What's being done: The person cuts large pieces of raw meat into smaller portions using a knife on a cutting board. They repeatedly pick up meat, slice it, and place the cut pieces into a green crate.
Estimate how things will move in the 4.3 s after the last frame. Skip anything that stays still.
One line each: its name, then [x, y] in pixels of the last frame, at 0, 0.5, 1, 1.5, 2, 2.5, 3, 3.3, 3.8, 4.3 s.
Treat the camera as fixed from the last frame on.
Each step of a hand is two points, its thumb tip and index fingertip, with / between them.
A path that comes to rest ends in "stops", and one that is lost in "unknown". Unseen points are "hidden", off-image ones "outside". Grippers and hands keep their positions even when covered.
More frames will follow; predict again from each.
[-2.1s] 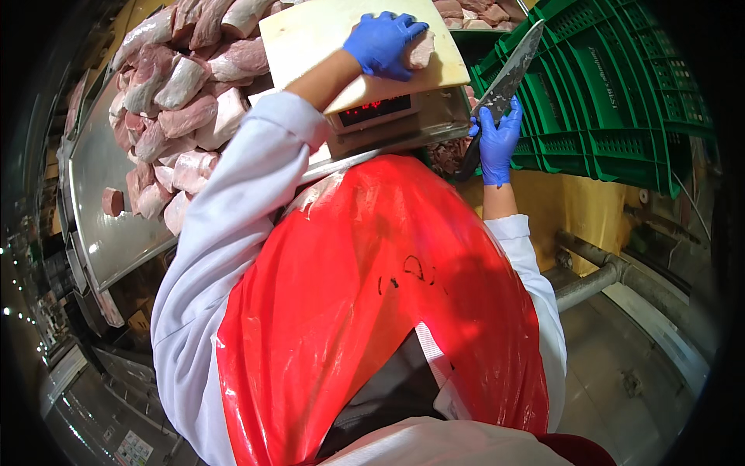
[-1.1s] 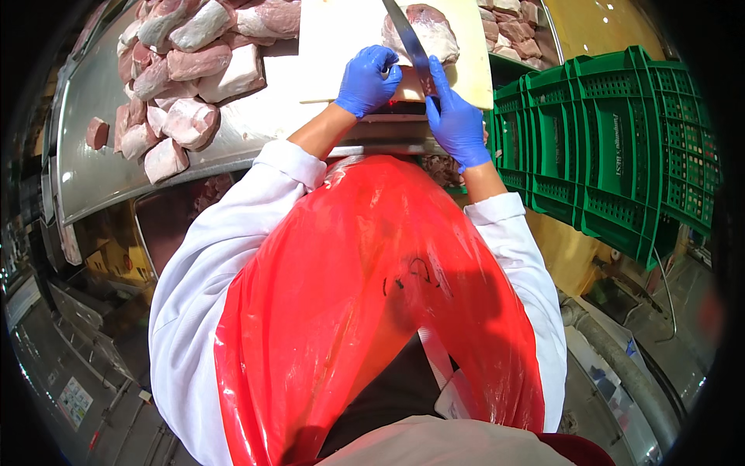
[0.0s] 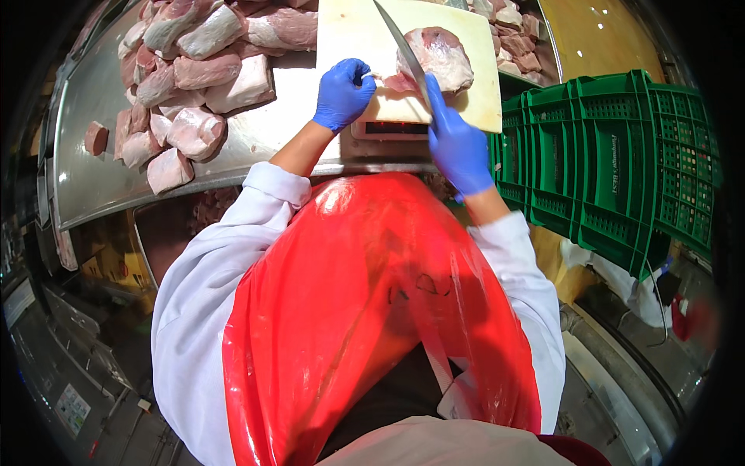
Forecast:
large kitchen knife: [410, 58] [427, 116] [404, 61] [493, 180] [524, 201] [519, 172] [514, 134] [481, 93] [403, 76] [442, 119]
rounded piece of pork: [436, 63] [436, 63] [436, 63] [436, 63] [440, 60] [421, 61] [381, 57] [389, 55] stops
thin meat trimming: [393, 83] [381, 70] [401, 82] [365, 19] hidden hidden hidden hidden hidden hidden
left hand: [368, 78]/[365, 76] [361, 55]/[354, 53] [396, 84]/[395, 79] [373, 9]/[373, 4] [485, 94]/[479, 59] [433, 60]/[431, 36] [352, 30]/[337, 12] [361, 43]/[359, 31] [310, 23]/[314, 22] [371, 71]/[362, 65]
right hand: [439, 125]/[431, 79] [460, 200]/[451, 149] [422, 116]/[422, 75] [479, 227]/[506, 194] [503, 231]/[532, 211] [503, 199]/[531, 178] [497, 162]/[515, 143] [462, 132]/[482, 103] [405, 115]/[424, 76] [436, 166]/[455, 130]

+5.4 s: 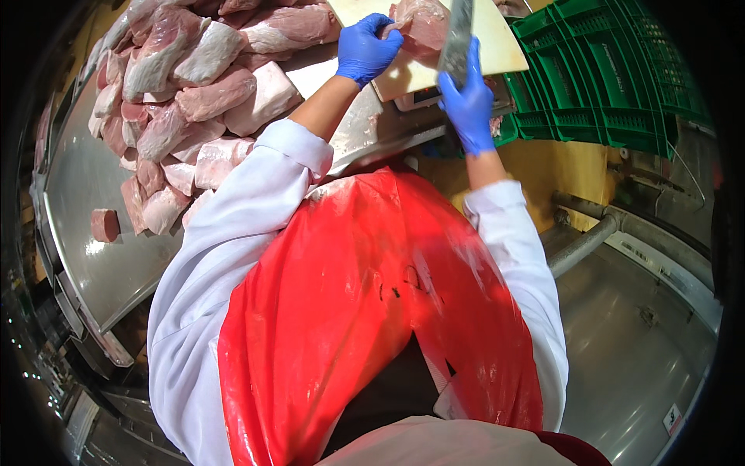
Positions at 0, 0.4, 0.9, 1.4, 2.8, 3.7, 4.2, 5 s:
large kitchen knife: [458, 41] [416, 105] [412, 37] [461, 54] [543, 91] [538, 105] [526, 130] [544, 132]
rounded piece of pork: [421, 26] [421, 26] [421, 26] [421, 26] outside hidden hidden hidden
rectangular pork piece with white fat cap: [216, 96] [216, 96] [216, 96] [216, 96] [216, 96] hidden hidden [293, 70]
long pink pork piece: [158, 56] [158, 56] [158, 56] [158, 56] [158, 56] [158, 56] [158, 56] [242, 51]
oblong white fatty pork piece: [208, 54] [208, 54] [208, 54] [208, 54] [208, 54] [208, 54] [218, 36] [177, 60]
small meat trimming: [396, 26] [379, 26] [381, 23] [351, 9] hidden hidden hidden hidden
left hand: [401, 33]/[389, 24] [370, 22]/[371, 29] [374, 21]/[376, 28] outside outside [182, 38]/[159, 28] [215, 56]/[196, 38] [301, 93]/[272, 50]
right hand: [444, 75]/[472, 42] [427, 151]/[441, 107] [417, 62]/[432, 23] [468, 87]/[476, 45] [532, 111]/[538, 101] [520, 131]/[527, 119] [506, 158]/[514, 146] [526, 155]/[532, 145]

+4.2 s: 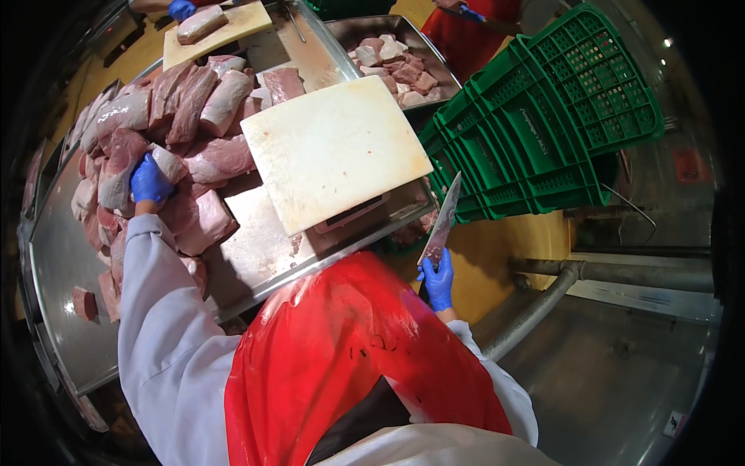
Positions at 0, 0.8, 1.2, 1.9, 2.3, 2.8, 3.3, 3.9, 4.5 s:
large kitchen knife: [442, 226] [465, 222] [465, 217] [468, 204] [467, 194] [378, 152] [315, 173] [350, 174] [402, 215]
rectangular pork piece with white fat cap: hidden [228, 197] [248, 221] [237, 201] [344, 161] stops
long pink pork piece: [121, 169] [175, 196] [177, 206] stops
oblong white fatty pork piece: [166, 164] [133, 188] stops
left hand: [167, 180]/[151, 160] [237, 218]/[211, 177] [253, 220]/[230, 204] [215, 216]/[213, 180] [301, 205]/[286, 179] [276, 178]/[260, 166] [253, 213]/[223, 209] [324, 205]/[323, 201] [285, 202]/[281, 200]
right hand: [424, 259]/[432, 245] [447, 250]/[454, 237] [450, 250]/[457, 236] [455, 232]/[459, 220] [454, 225]/[460, 206] [383, 188]/[388, 154] [366, 197]/[340, 177] [387, 205]/[371, 180] [443, 242]/[423, 216]

